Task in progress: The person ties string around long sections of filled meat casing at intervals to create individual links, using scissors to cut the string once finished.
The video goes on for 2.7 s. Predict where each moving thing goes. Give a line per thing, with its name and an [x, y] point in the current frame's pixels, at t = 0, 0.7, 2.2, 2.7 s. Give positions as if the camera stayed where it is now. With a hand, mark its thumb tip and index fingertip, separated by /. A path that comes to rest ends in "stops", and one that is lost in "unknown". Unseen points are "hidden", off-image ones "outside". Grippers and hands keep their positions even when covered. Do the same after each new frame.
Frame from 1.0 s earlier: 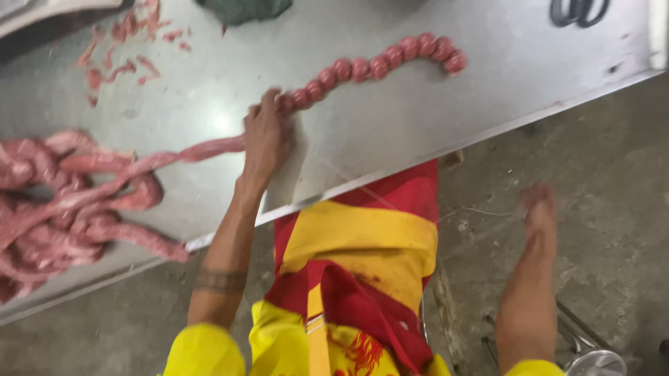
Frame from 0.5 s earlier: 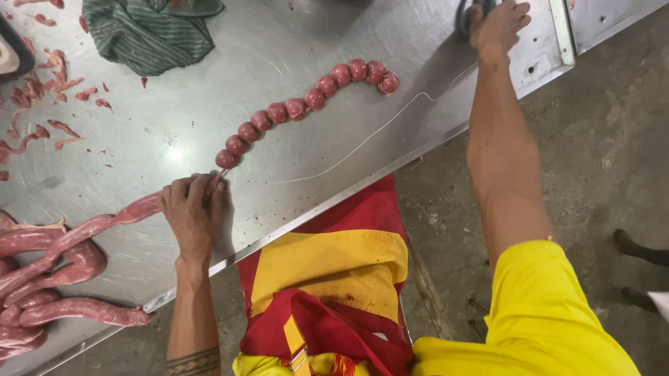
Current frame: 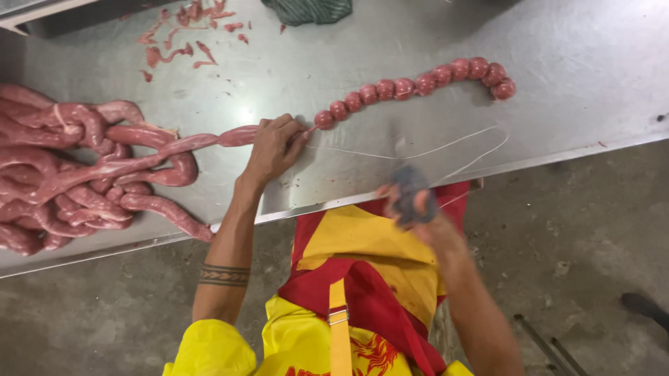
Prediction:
chain of tied sausage links: [414, 86] [404, 86] outside outside
dark-handled scissors: [409, 190] [544, 108] [613, 54] [613, 54]
left hand: [306, 135]/[304, 133] [312, 129]/[300, 99] unknown
right hand: [429, 192]/[402, 193] [528, 118]/[533, 123] [547, 146]/[549, 145] [542, 135]/[550, 136]

